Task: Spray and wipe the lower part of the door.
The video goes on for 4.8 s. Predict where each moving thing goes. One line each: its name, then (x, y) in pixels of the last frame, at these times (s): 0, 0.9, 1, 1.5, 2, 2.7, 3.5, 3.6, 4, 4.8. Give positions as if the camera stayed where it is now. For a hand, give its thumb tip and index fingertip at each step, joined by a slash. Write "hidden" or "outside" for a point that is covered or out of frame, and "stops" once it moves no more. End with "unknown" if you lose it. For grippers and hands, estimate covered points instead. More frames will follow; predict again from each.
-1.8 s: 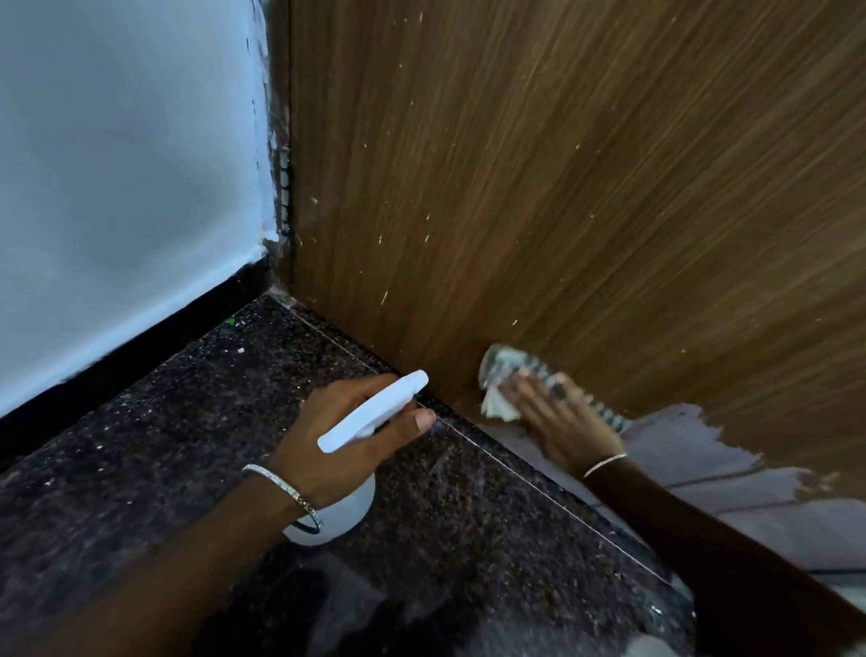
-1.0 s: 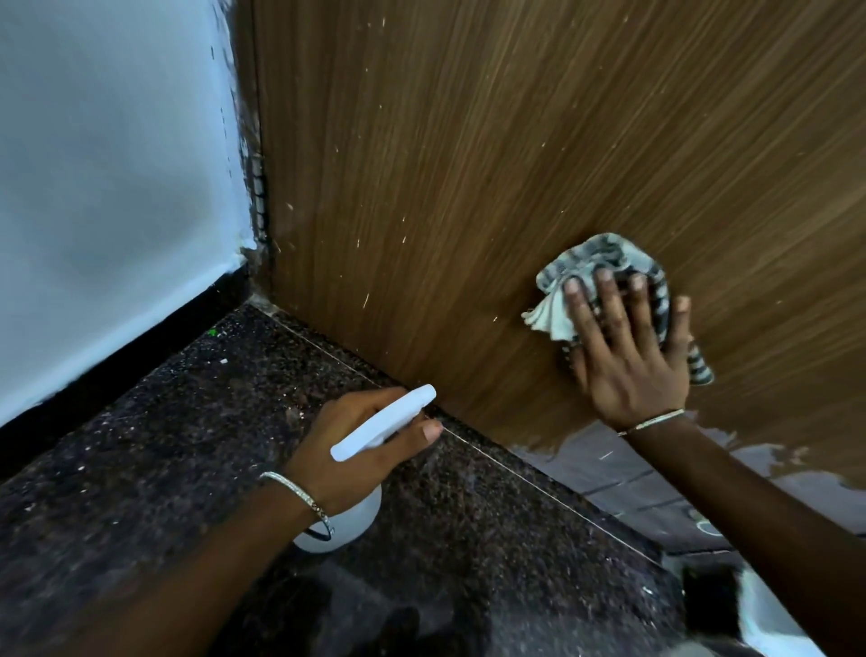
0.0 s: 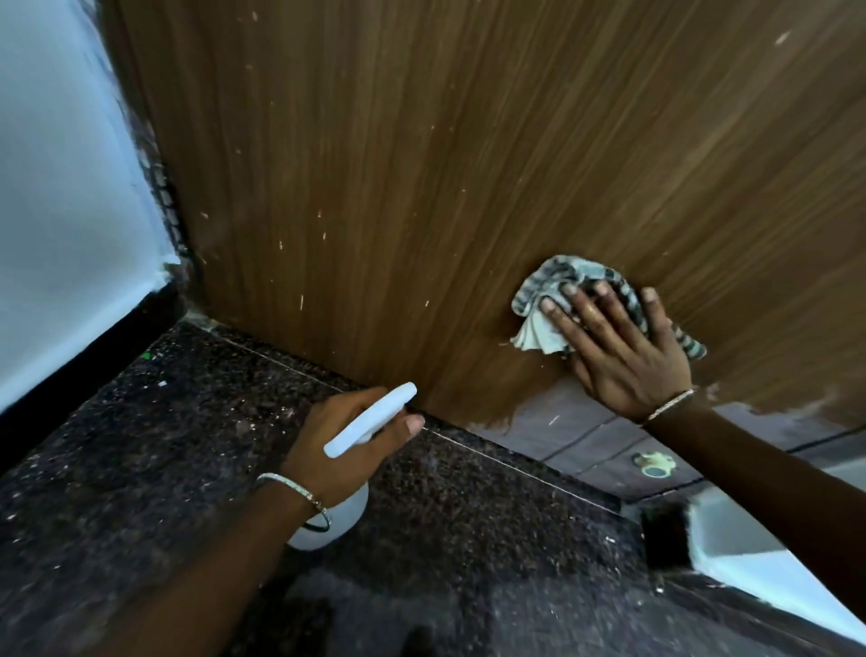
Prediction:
white spray bottle: (346, 467) (393, 467) (407, 471) (457, 468) (477, 471) (553, 448) (578, 473) (576, 472) (555, 470) (550, 476)
striped cloth: (585, 303) (567, 432) (615, 400) (574, 443) (571, 468) (832, 377) (778, 422) (838, 394) (714, 463) (647, 468)
left hand: (423, 418)/(388, 444) (456, 427)/(439, 448) (473, 431)/(451, 455) (522, 435)/(492, 457) (538, 441)/(510, 459) (620, 420)/(606, 424) (653, 445)/(639, 445) (652, 444)/(635, 437) (631, 442)/(612, 442) (626, 451)/(603, 453)
right hand: (571, 339)/(551, 298) (587, 457)/(548, 430) (629, 426)/(597, 393) (587, 465)/(563, 427) (583, 502)/(545, 476) (805, 376)/outside (755, 399)/(797, 406) (791, 382)/outside (689, 454)/(726, 448) (658, 457)/(697, 478)

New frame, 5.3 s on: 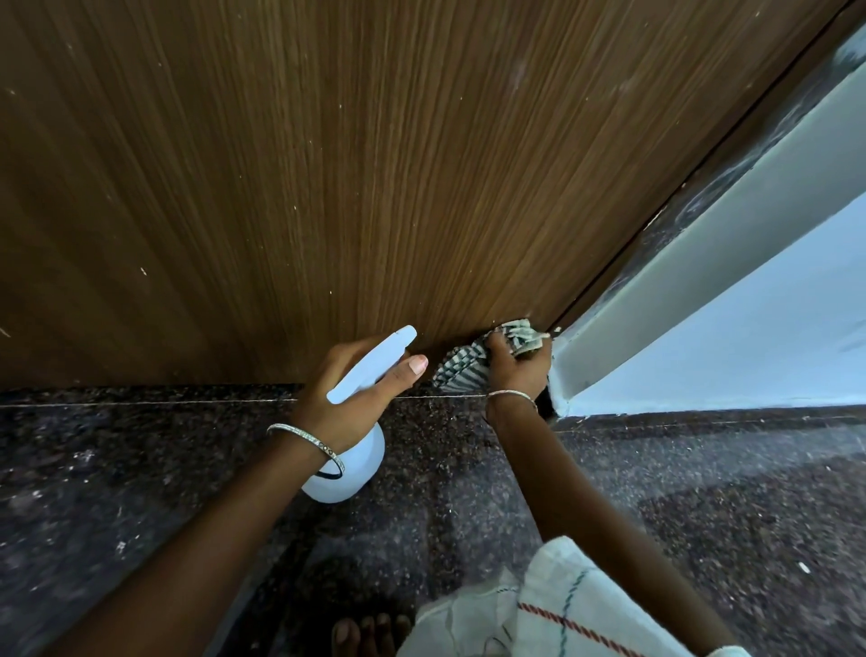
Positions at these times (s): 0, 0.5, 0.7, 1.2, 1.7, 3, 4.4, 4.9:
white spray bottle: (355, 417) (358, 424) (348, 427) (334, 434) (336, 428) (316, 442) (228, 438) (238, 445)
striped cloth: (487, 355) (517, 352) (507, 352) (495, 367) (483, 382) (452, 385) (488, 334) (492, 331)
left hand: (421, 359)/(413, 367) (426, 367)/(422, 372) (415, 368)/(405, 382) (399, 378)/(384, 393) (400, 371)/(385, 384) (381, 385)/(370, 395) (298, 354)/(302, 361) (302, 365)/(306, 354)
right hand: (491, 335)/(516, 334) (514, 367)/(534, 340) (473, 364)/(525, 351) (466, 366)/(524, 353) (461, 377)/(500, 372) (464, 385)/(467, 365) (470, 363)/(468, 336) (477, 357)/(507, 325)

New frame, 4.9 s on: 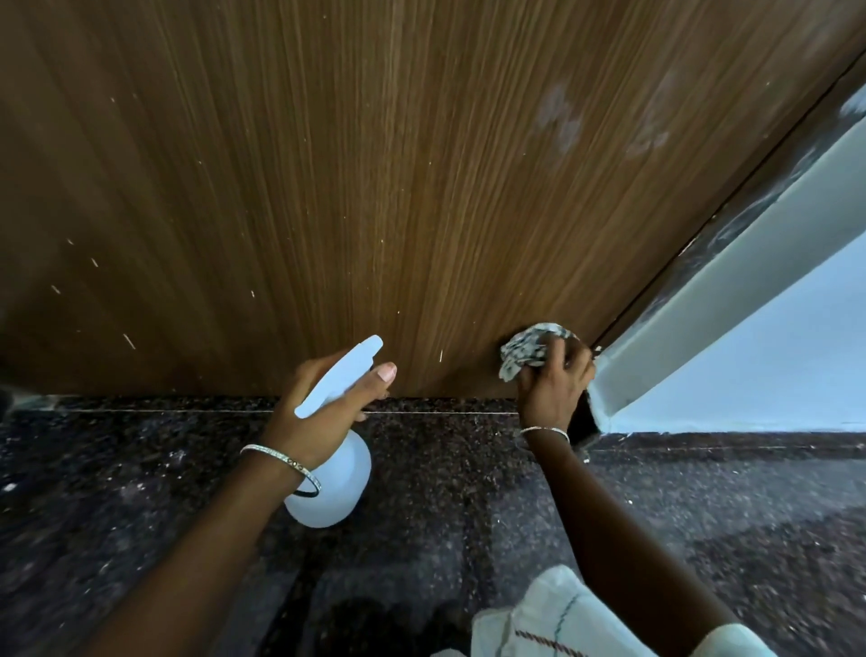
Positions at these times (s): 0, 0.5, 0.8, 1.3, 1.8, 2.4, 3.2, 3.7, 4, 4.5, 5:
white spray bottle: (333, 436) (259, 471) (215, 487) (0, 545) outside outside hidden hidden hidden hidden hidden
striped cloth: (536, 350) (528, 394) (419, 404) (168, 397) (24, 391) (155, 276) hidden hidden hidden hidden hidden
left hand: (387, 369)/(385, 362) (322, 387)/(316, 377) (272, 405)/(274, 391) (81, 440)/(67, 417) outside outside unknown
right hand: (522, 373)/(550, 344) (526, 381)/(526, 378) (414, 393)/(406, 387) (148, 401)/(146, 389) (25, 376)/(17, 374) (101, 219)/(121, 243) unknown

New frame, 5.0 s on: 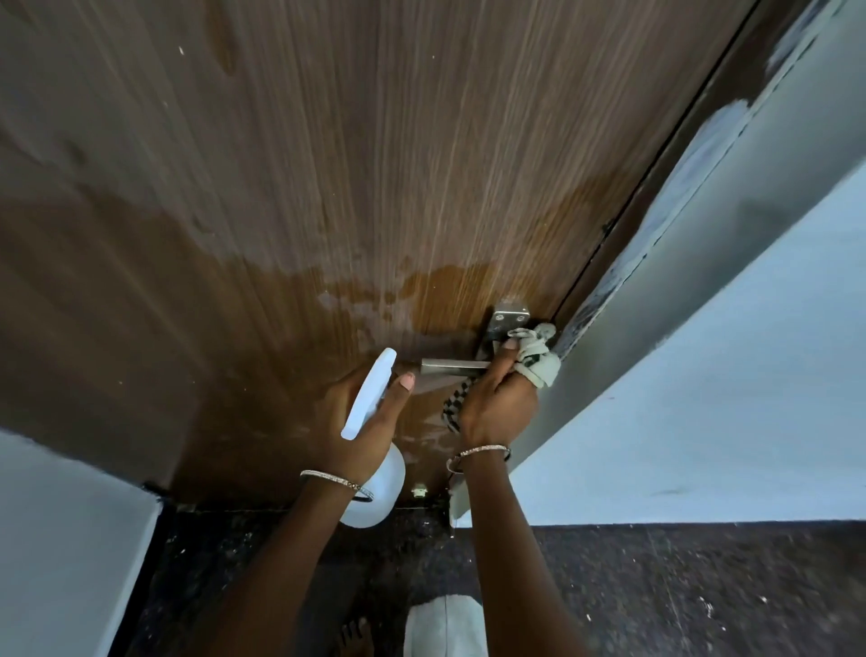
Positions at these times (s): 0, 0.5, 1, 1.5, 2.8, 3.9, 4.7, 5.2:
white spray bottle: (369, 442) (365, 437) (332, 434) (346, 429) (331, 431) (360, 445) (338, 435) (330, 442)
striped cloth: (521, 366) (480, 344) (494, 350) (426, 353) (431, 350) (539, 325) (434, 374) (507, 414)
left hand: (408, 372)/(394, 396) (406, 374)/(391, 383) (367, 368)/(354, 380) (381, 361)/(374, 364) (364, 369)/(355, 386) (403, 389)/(387, 395) (366, 376)/(358, 389) (361, 383)/(354, 398)
right hand: (516, 344)/(532, 337) (482, 336)/(488, 337) (464, 353)/(496, 346) (391, 373)/(415, 351) (432, 352)/(440, 347) (519, 352)/(545, 320) (434, 398)/(460, 355) (526, 439)/(535, 392)

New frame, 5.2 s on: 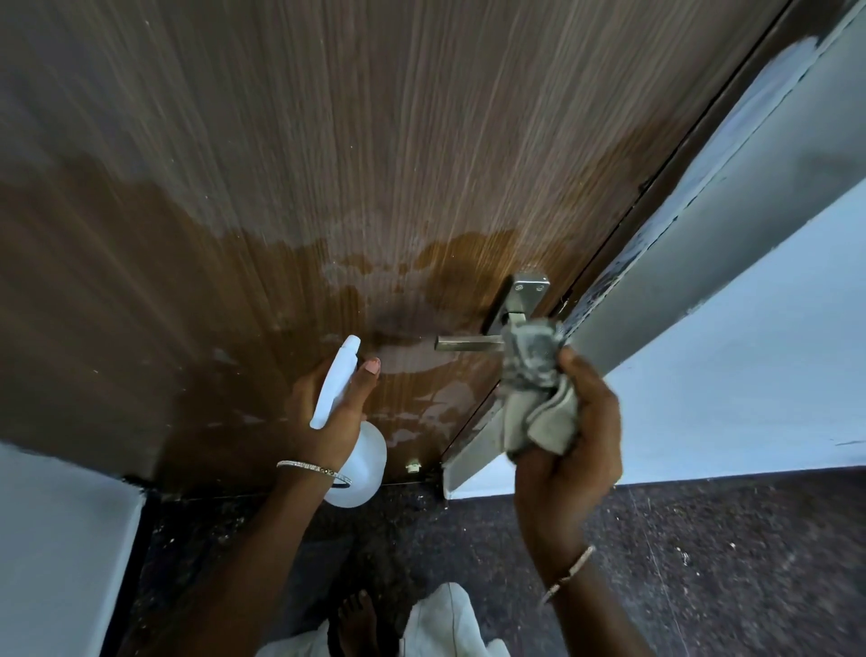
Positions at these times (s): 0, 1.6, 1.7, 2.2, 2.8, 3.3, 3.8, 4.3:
white spray bottle: (344, 425) (436, 537) (467, 577) outside outside outside hidden hidden
striped cloth: (537, 389) (457, 376) (453, 403) (709, 491) outside outside hidden hidden
brown wooden door: (325, 224) (367, 256) (393, 278) (601, 495) outside hidden hidden hidden
left hand: (374, 362)/(365, 378) (433, 457)/(420, 468) (454, 489)/(451, 504) outside outside outside unknown
right hand: (558, 413)/(568, 365) (461, 378)/(469, 360) (461, 403)/(470, 389) (681, 437)/(670, 431) outside outside unknown

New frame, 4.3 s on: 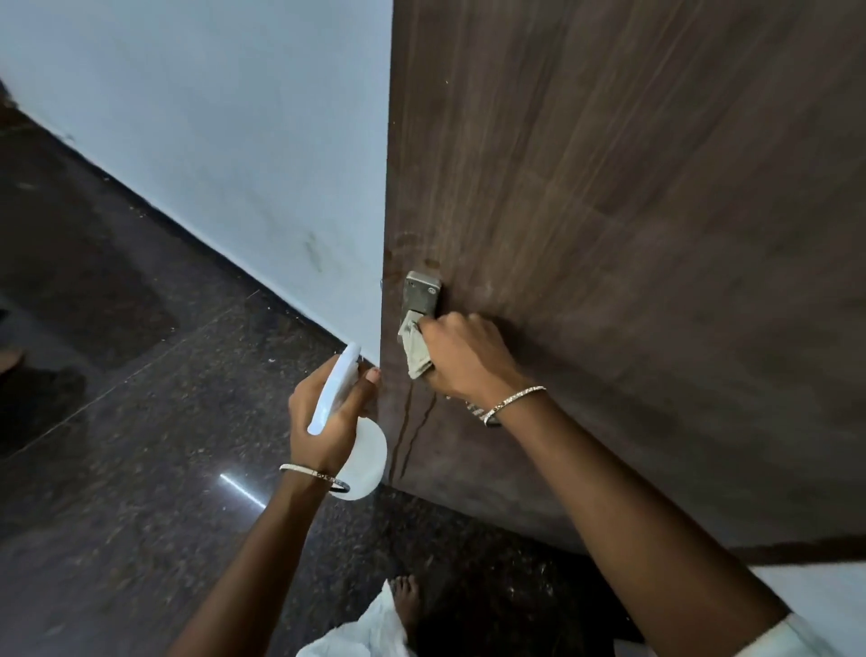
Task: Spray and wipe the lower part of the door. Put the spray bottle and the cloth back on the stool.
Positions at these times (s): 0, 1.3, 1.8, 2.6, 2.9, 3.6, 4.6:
white spray bottle: (344, 424) outside hidden hidden hidden hidden outside
striped cloth: (422, 352) outside outside hidden hidden outside outside
brown wooden door: (622, 284) (628, 609) outside hidden outside outside outside
left hand: (375, 368)/(376, 385) outside unknown
right hand: (424, 358)/(427, 332) outside outside unknown

